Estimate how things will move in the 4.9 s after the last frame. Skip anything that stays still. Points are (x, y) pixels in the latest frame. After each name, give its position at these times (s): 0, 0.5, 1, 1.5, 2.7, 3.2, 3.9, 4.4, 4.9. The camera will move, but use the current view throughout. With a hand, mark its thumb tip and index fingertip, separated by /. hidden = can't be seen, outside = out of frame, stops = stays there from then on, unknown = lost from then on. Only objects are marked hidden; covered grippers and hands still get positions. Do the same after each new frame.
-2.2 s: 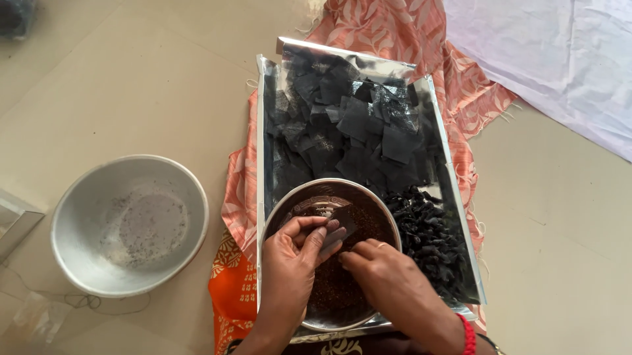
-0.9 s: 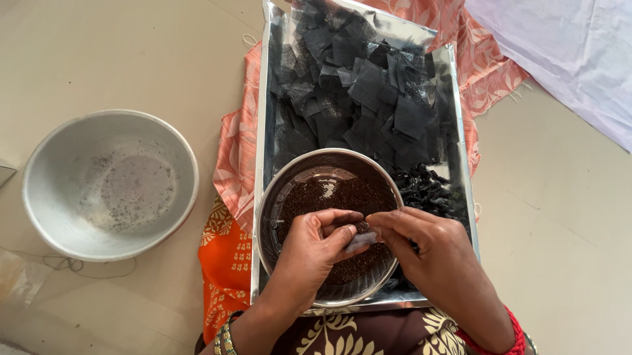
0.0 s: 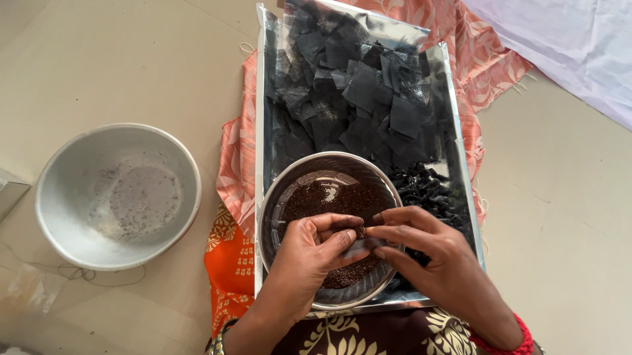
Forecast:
black fabric square: (359, 242) (358, 243) (366, 244) (375, 230) (390, 222) (387, 235) (376, 232) (385, 236) (380, 238)
left hand: (353, 229)/(364, 224) (352, 228)/(363, 223) (358, 240)/(372, 240) (367, 239)/(372, 225) (373, 228)/(371, 206) (376, 236)/(383, 229) (375, 234)/(376, 230) (378, 238)/(382, 231) (372, 237)/(379, 235)
right hand: (381, 255)/(372, 231) (383, 253)/(372, 234) (382, 251)/(378, 242) (394, 239)/(391, 229) (399, 235)/(405, 224) (393, 239)/(388, 230) (383, 243)/(378, 233) (388, 238)/(383, 232) (394, 255)/(380, 231)

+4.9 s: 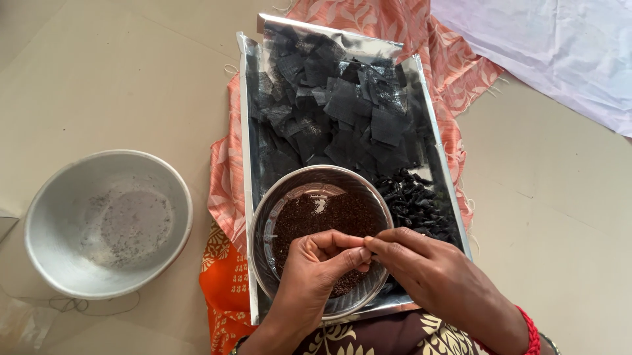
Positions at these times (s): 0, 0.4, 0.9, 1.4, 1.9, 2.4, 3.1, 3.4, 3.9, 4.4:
black fabric square: (369, 248) (379, 250) (361, 245) (379, 253) (357, 248) (377, 255) (362, 247) (375, 258) (388, 262) (392, 265)
left hand: (362, 248)/(368, 245) (374, 257)/(380, 248) (361, 249)/(363, 239) (371, 261)/(368, 256) (360, 244)/(347, 235) (373, 257)/(364, 251) (366, 251)/(354, 244) (372, 261)/(360, 254) (383, 268)/(379, 261) (388, 274)/(383, 260)
right hand: (383, 265)/(368, 241) (389, 252)/(386, 247) (386, 273)/(366, 231) (383, 261)/(391, 270) (382, 261)/(380, 225) (389, 276)/(389, 260) (386, 274)/(370, 234) (388, 278)/(383, 256) (394, 263)/(391, 277) (397, 272)/(400, 278)

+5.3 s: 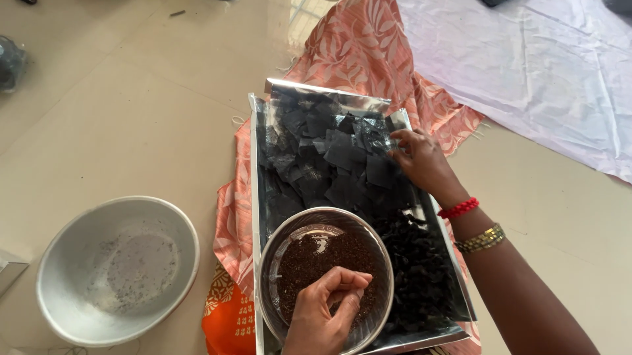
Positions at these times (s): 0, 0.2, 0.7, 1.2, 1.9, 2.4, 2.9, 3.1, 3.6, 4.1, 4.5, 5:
black fabric square: (381, 171) (381, 169) (351, 254) (353, 264) (359, 271) (352, 278) (351, 287) (353, 286) (341, 273) (348, 288) stops
left hand: (359, 290)/(367, 285) (358, 287)/(365, 286) (326, 249)/(346, 242) (329, 262)/(339, 252) (355, 276)/(355, 269) (343, 269)/(349, 271) (343, 269)/(352, 266) (346, 272)/(354, 264) (323, 264)/(330, 259) (337, 273)/(348, 268) stops
right hand: (390, 153)/(392, 138) (394, 152)/(396, 148) (365, 264)/(361, 254) (386, 276)/(379, 259) (374, 263)/(368, 264) (369, 262)/(363, 267) (359, 277)/(358, 267) (361, 270)/(359, 266) (361, 306)/(352, 293) (363, 293)/(356, 281) (368, 287)/(352, 274) (370, 294)/(361, 283)

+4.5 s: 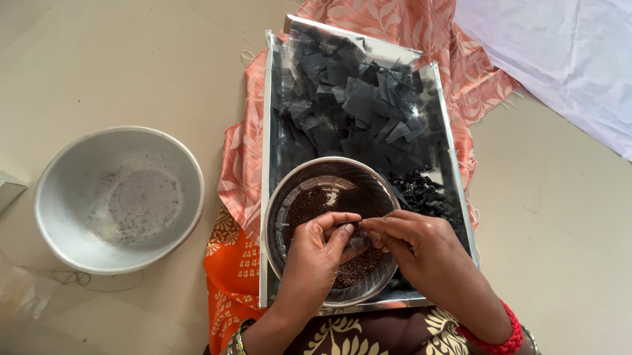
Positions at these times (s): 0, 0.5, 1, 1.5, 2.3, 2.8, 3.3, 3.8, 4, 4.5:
black fabric square: (357, 238) (358, 236) (361, 232) (362, 230) (375, 222) (375, 231) (372, 232) (384, 232) stops
left hand: (351, 224)/(363, 220) (347, 224)/(360, 218) (352, 224)/(363, 217) (353, 222)/(366, 217) (373, 237)/(374, 219) (368, 241)/(375, 232) (371, 237)/(364, 217) (372, 231)/(368, 223) (374, 235)/(371, 229) (382, 236)/(383, 218)
right hand: (380, 238)/(364, 223) (381, 244)/(372, 233) (379, 246)/(370, 221) (381, 237)/(373, 224) (390, 226)/(390, 207) (384, 238)/(384, 229) (382, 242)/(372, 228) (392, 235)/(384, 229) stops

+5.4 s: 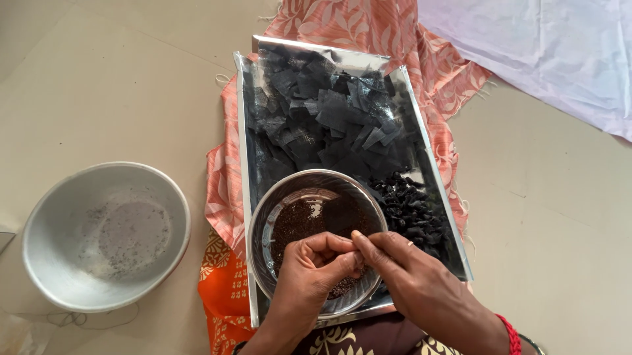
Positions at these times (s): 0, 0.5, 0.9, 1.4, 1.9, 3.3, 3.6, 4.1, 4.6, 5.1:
black fabric square: (358, 250) (381, 258) (362, 260) (382, 269) (357, 264) (378, 283) (393, 282) (398, 265) hidden hidden
black fabric square: (341, 214) (341, 214) (341, 214) (341, 214) (341, 214) (341, 214) (341, 214) (344, 211) (347, 208) (375, 216)
left hand: (356, 255)/(361, 250) (378, 274)/(379, 262) (358, 257)/(359, 250) (376, 279)/(378, 271) (357, 266)/(357, 257) (377, 285)/(371, 275) (390, 294)/(390, 286) (336, 227)/(332, 199) (341, 214)/(343, 207) (360, 196)/(362, 195)
right hand: (390, 274)/(354, 235) (386, 257)/(398, 278) (371, 279)/(362, 232) (387, 269)/(400, 287) (368, 287)/(352, 246) (382, 299)/(385, 292) (396, 284)/(402, 305) (396, 275)/(403, 267) (415, 278)/(410, 257) (323, 332)/(298, 299)

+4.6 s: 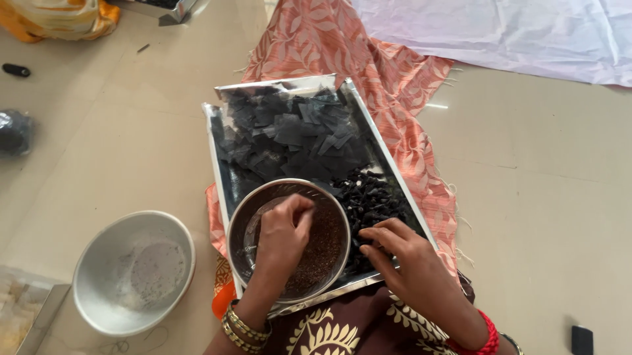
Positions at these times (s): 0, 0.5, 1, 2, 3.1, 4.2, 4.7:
black fabric square: (307, 206) (311, 205) (310, 202) (285, 234) (282, 234) (298, 244) (298, 245)
left hand: (310, 214)/(313, 208) (307, 193)/(310, 191) (319, 195)/(321, 197) (294, 227)/(301, 221) (288, 225)/(299, 219) (308, 235)/(320, 225) (306, 235)/(319, 225)
right hand: (365, 252)/(363, 236) (284, 307)/(272, 287) outside/(260, 310) (311, 235)/(304, 223) (328, 264)/(319, 252) (325, 234)/(319, 227) (323, 235)/(317, 228)

